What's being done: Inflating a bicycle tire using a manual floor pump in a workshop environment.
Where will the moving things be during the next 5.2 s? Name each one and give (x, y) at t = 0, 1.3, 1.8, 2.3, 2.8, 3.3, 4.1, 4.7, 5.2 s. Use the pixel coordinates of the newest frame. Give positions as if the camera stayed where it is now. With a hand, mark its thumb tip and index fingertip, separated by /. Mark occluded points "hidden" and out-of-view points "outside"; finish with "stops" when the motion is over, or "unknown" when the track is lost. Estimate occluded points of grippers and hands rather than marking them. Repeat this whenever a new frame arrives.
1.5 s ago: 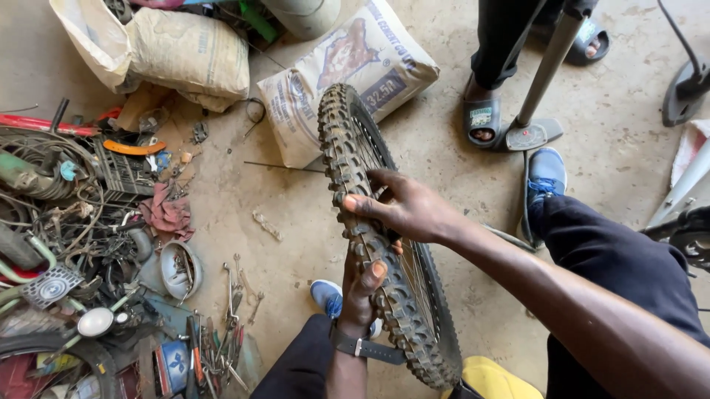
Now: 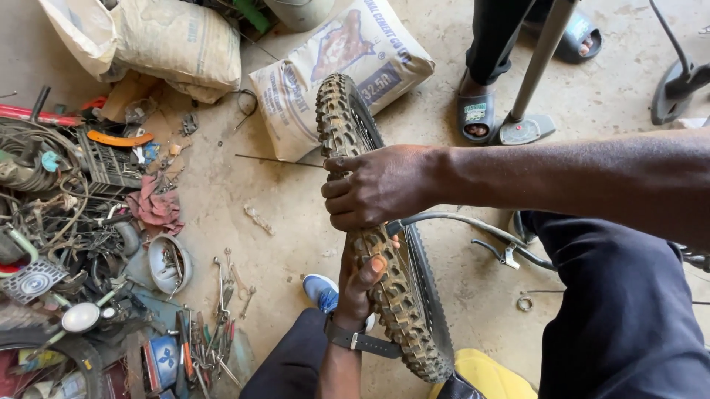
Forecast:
bicycle wheel with knobby tire: (383, 233) (380, 227) (375, 203) (360, 204) (364, 206) (368, 212) (372, 206) (386, 204) (393, 205)
black pump hose with valve head: (477, 223) (482, 225) (472, 184) (453, 159) (453, 159) (463, 166) (467, 165) (471, 163) (479, 171)
left hand: (380, 257)/(386, 228) (372, 267)/(385, 222) (366, 197)/(371, 175) (342, 190)/(328, 182) (343, 192)/(328, 183) (345, 198)/(333, 183) (340, 193)/(336, 182) (341, 197)/(334, 185) (344, 217)/(358, 197)
right hand: (363, 221)/(350, 217) (389, 377)/(421, 320) (433, 310)/(459, 269) (445, 267)/(470, 238) (442, 269)/(466, 238) (440, 283)/(434, 258) (440, 273)/(434, 252) (441, 274)/(431, 252) (442, 292)/(431, 263)

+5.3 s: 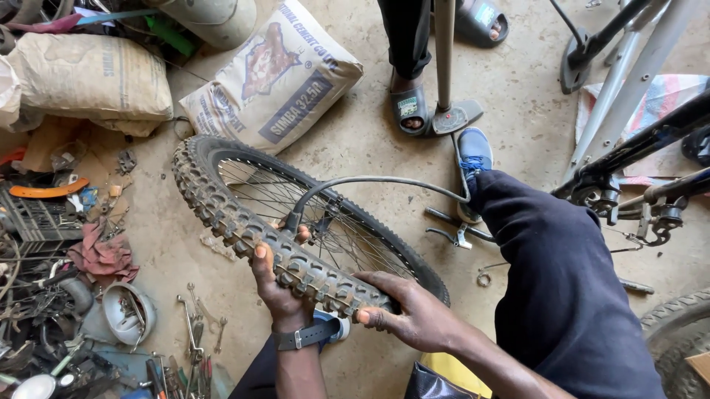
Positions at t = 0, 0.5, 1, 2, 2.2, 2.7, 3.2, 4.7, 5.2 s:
bicycle wheel with knobby tire: (308, 229) (308, 230) (308, 227) (310, 227) (306, 230) (284, 248) (288, 257) (286, 242) (288, 251)
black pump hose with valve head: (390, 180) (387, 180) (386, 181) (388, 181) (383, 183) (371, 200) stops
left hand: (260, 252)/(278, 226) (259, 254)/(271, 225) (258, 252)/(272, 224) (267, 255)/(279, 226) (266, 253)/(284, 226) (280, 252)/(279, 219) stops
right hand: (358, 313)/(358, 279) (354, 316)/(357, 283) (354, 313)/(358, 282) (354, 313)/(356, 282) (354, 313)/(355, 286) (360, 311)/(353, 296) (359, 311)/(353, 308) (346, 327)/(351, 299) (356, 317)/(350, 302)

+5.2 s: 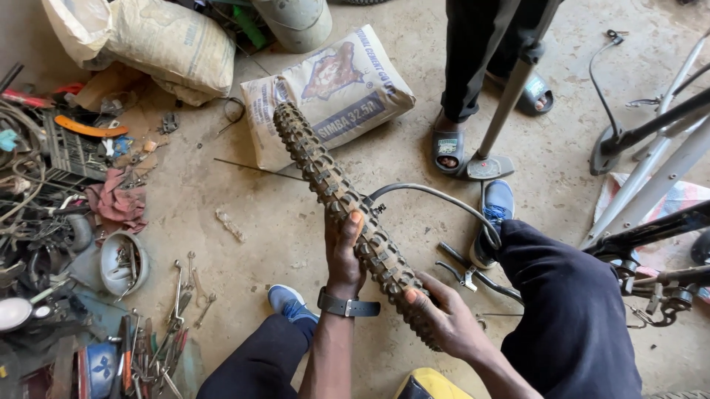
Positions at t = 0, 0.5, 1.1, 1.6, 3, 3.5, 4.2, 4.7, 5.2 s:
bicycle wheel with knobby tire: (355, 222) (359, 225) (362, 242) (365, 222) (340, 224) (339, 221) (334, 220) (326, 221) (332, 214)
black pump hose with valve head: (442, 194) (449, 196) (481, 253) (463, 248) (447, 224) stops
left hand: (352, 220)/(350, 195) (353, 222)/(349, 196) (327, 248)/(330, 224) (338, 237)/(341, 231) (295, 268)/(297, 271) (301, 266)/(299, 257) (292, 272)/(293, 271) (294, 260)/(275, 250) (305, 269)/(278, 259)
right hand: (409, 291)/(396, 283) (409, 293)/(396, 285) (367, 245)/(356, 225) (352, 230)/(352, 224) (318, 246)/(316, 246) (317, 245)/(323, 250) (321, 244)/(325, 253) (383, 250)/(391, 260) (305, 254)/(302, 258)

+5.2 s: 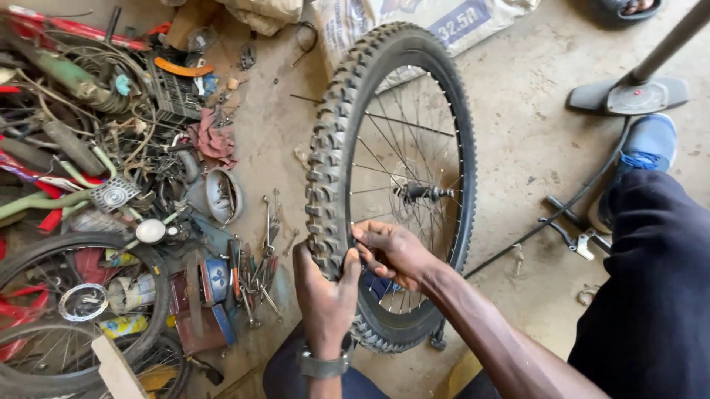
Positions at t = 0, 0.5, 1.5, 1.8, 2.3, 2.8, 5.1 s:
bicycle wheel with knobby tire: (393, 188) (401, 182) (435, 173) (438, 168) (435, 169) (432, 168) (398, 174)
left hand: (355, 258)/(326, 243) (355, 245)/(326, 243) (369, 252)/(342, 227) (372, 247)/(344, 226) (369, 247)/(340, 225) (364, 251)/(336, 236) (340, 210)/(327, 198)
right hand: (360, 233)/(356, 238) (361, 238)/(358, 239) (367, 239)/(383, 248) (377, 243)/(391, 251) (372, 236)/(391, 248) (371, 246)/(381, 255) (545, 367)/(500, 360)

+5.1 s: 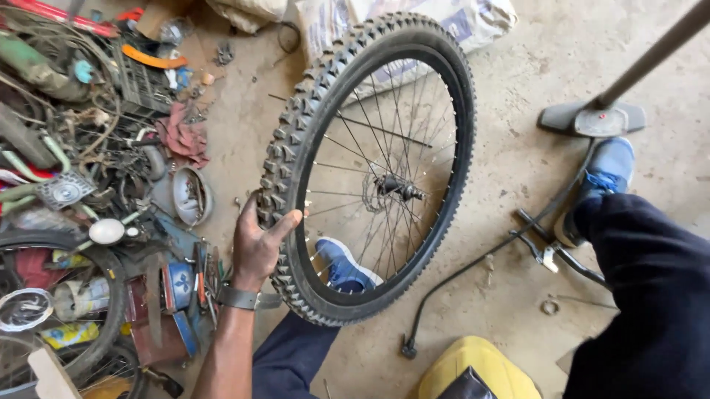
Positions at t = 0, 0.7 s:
left hand: (306, 211)/(293, 197) (324, 224)/(308, 206)
right hand: (515, 378)/(470, 370) (360, 218)/(337, 209)

